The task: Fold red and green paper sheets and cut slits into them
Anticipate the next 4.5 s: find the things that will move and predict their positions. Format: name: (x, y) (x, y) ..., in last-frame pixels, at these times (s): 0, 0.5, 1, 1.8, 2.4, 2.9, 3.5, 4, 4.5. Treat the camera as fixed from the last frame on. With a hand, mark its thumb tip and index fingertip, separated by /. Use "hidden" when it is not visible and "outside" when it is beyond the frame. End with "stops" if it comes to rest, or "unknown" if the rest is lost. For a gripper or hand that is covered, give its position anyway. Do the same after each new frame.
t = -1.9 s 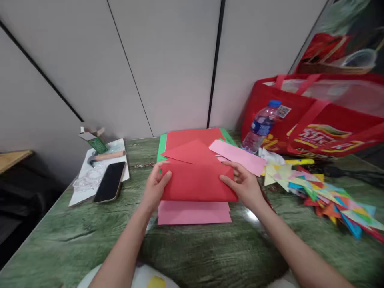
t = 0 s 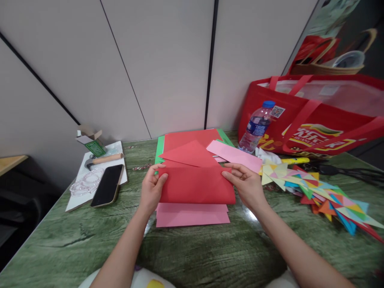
red paper sheet: (195, 186) (194, 186) (194, 186) (194, 196) (193, 206) (192, 206) (191, 209) (190, 210) (192, 206)
left hand: (168, 174)/(165, 168) (169, 175)/(166, 168) (169, 175)/(166, 167) (170, 183)/(167, 181) (165, 197)/(169, 196) (166, 196)/(167, 196) (183, 199)/(183, 194) (192, 214)/(188, 204) (193, 230)/(189, 200)
right hand: (224, 173)/(224, 166) (223, 173)/(224, 167) (223, 173)/(224, 168) (217, 181)/(218, 179) (214, 191)/(214, 192) (214, 192)/(212, 192) (202, 202)/(202, 196) (192, 217)/(195, 211) (198, 224)/(194, 227)

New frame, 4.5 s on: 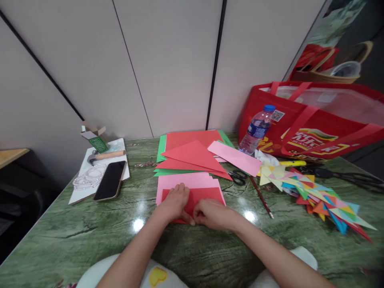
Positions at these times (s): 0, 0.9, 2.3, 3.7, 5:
red paper sheet: (194, 155) (194, 155) (194, 155) (191, 184) (196, 165)
left hand: (193, 225)/(190, 197) (171, 230)/(169, 195) (171, 169)/(175, 171) (156, 164)/(168, 164) (173, 175)/(176, 173)
right hand: (198, 220)/(195, 223) (228, 223)/(225, 229) (219, 175)/(217, 172) (219, 181)/(206, 177) (220, 179)/(220, 181)

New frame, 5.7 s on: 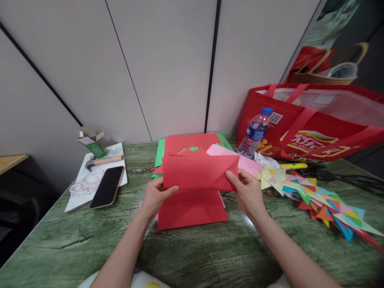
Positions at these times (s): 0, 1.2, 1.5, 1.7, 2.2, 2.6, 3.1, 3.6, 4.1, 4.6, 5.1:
red paper sheet: (198, 173) (195, 186) stops
left hand: (179, 188)/(176, 177) (171, 178)/(168, 170) (170, 176)/(166, 172) (171, 177)/(166, 172) (171, 177)/(166, 173) (171, 177)/(165, 172) (171, 177)/(164, 173) (170, 178)/(163, 173) (170, 178)/(162, 173) (169, 178)/(162, 173) (172, 179)/(165, 175)
right hand: (229, 173)/(227, 170) (220, 177)/(224, 167) (220, 178)/(223, 167) (220, 178)/(224, 167) (220, 178)/(224, 168) (220, 178)/(224, 168) (222, 177)/(225, 167) (225, 175)/(230, 166) stops

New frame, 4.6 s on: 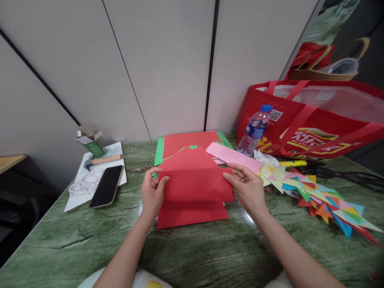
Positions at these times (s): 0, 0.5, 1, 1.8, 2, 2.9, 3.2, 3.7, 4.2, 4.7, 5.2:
red paper sheet: (196, 185) (195, 186) (194, 188) (195, 189) (195, 192) (190, 208) (191, 208) (190, 210) (190, 208) (192, 206) (193, 208)
left hand: (169, 176)/(161, 172) (171, 178)/(164, 174) (173, 179)/(166, 176) (172, 179)/(167, 178) (172, 179)/(166, 181) (164, 200)/(168, 200) (169, 199)/(176, 204) (183, 204)/(185, 207) (189, 223)/(189, 208) (195, 234)/(190, 204) (194, 236)/(188, 202)
right hand: (224, 174)/(228, 164) (226, 172)/(227, 167) (225, 173)/(225, 168) (225, 172)/(226, 167) (223, 175)/(223, 170) (213, 193)/(210, 195) (212, 195)/(207, 196) (197, 208)/(191, 206) (192, 224)/(194, 223) (204, 232)/(201, 233) (225, 233)/(222, 233)

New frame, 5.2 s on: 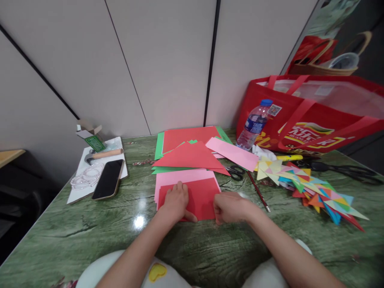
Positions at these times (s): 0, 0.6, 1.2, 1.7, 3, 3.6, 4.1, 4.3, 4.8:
red paper sheet: (190, 157) (190, 157) (190, 157) (189, 156) (180, 170) (183, 169) (187, 186) (188, 185) (194, 164)
left hand: (194, 225)/(187, 194) (160, 228)/(172, 196) (155, 227)/(166, 192) (169, 210)/(163, 189) (164, 172)/(167, 166) (158, 180)/(163, 168) (164, 184)/(169, 172) (164, 184)/(168, 171) (158, 176)/(170, 160)
right hand: (222, 222)/(219, 221) (227, 220)/(227, 226) (233, 216)/(232, 221) (221, 170)/(218, 162) (216, 180)/(207, 180) (218, 185)/(202, 182) (211, 196)/(199, 192) (212, 191)/(202, 190) (217, 171)/(216, 176)

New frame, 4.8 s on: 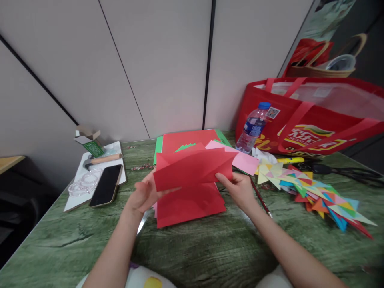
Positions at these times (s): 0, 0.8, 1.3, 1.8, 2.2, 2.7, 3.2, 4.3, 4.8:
red paper sheet: (192, 170) (193, 167) (192, 169) (193, 178) (192, 182) stops
left hand: (155, 183)/(168, 166) (168, 175)/(172, 170) (169, 176)/(158, 158) (173, 180)/(169, 165) (166, 173)/(162, 162) (165, 173)/(161, 167) stops
right hand: (216, 177)/(216, 181) (218, 175)/(216, 171) (217, 178)/(223, 159) (220, 174)/(223, 161) (217, 176)/(220, 163) (217, 176)/(220, 164) (216, 176)/(220, 164) (218, 175)/(222, 163) (223, 171)/(224, 163)

